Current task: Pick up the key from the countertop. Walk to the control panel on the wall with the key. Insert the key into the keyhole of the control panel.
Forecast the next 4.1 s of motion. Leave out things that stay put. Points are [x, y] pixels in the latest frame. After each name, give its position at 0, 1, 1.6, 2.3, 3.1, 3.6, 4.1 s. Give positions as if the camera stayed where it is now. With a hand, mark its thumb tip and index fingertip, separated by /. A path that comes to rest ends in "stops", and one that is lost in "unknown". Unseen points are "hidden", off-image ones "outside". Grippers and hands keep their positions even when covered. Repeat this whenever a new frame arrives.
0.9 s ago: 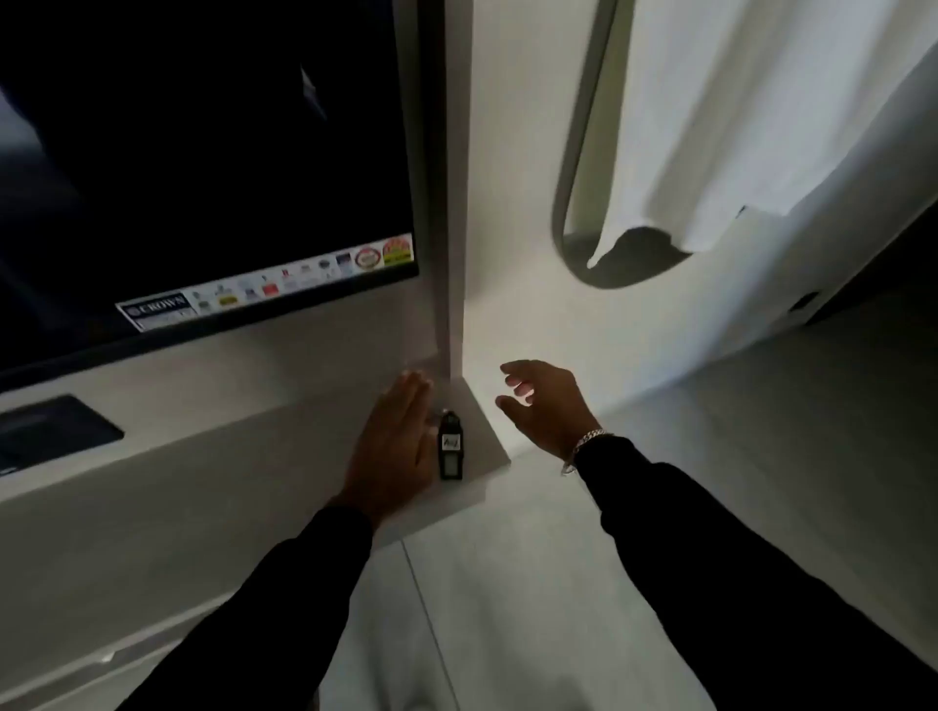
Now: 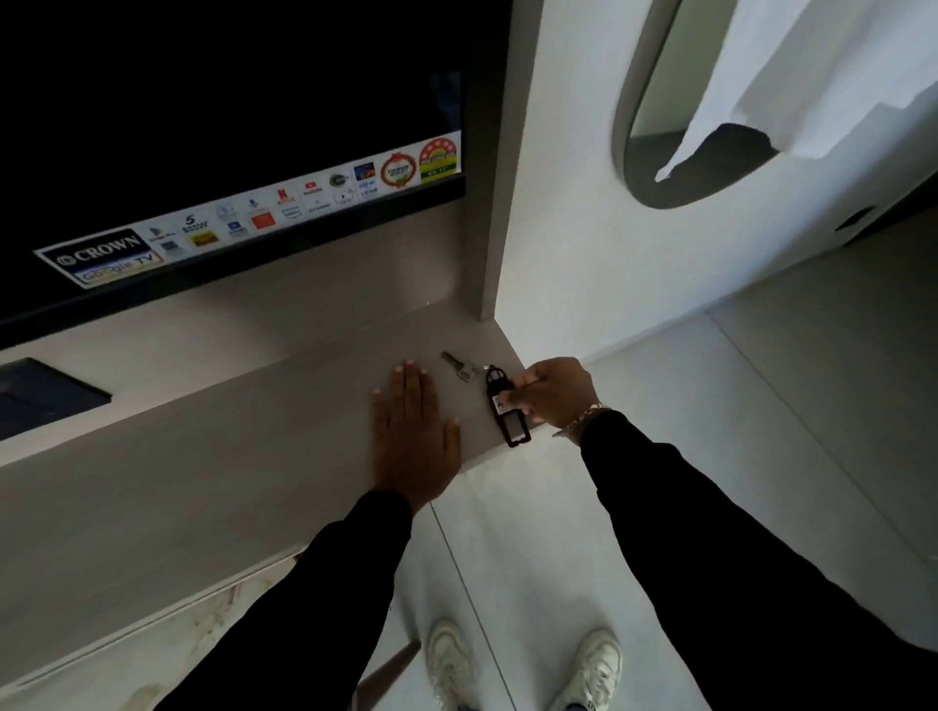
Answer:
key with black numbered fob: [504, 403] outside outside outside outside outside outside
left hand: [451, 420]/[419, 383] outside outside outside outside outside outside
right hand: [500, 401]/[520, 399] outside outside outside outside outside outside

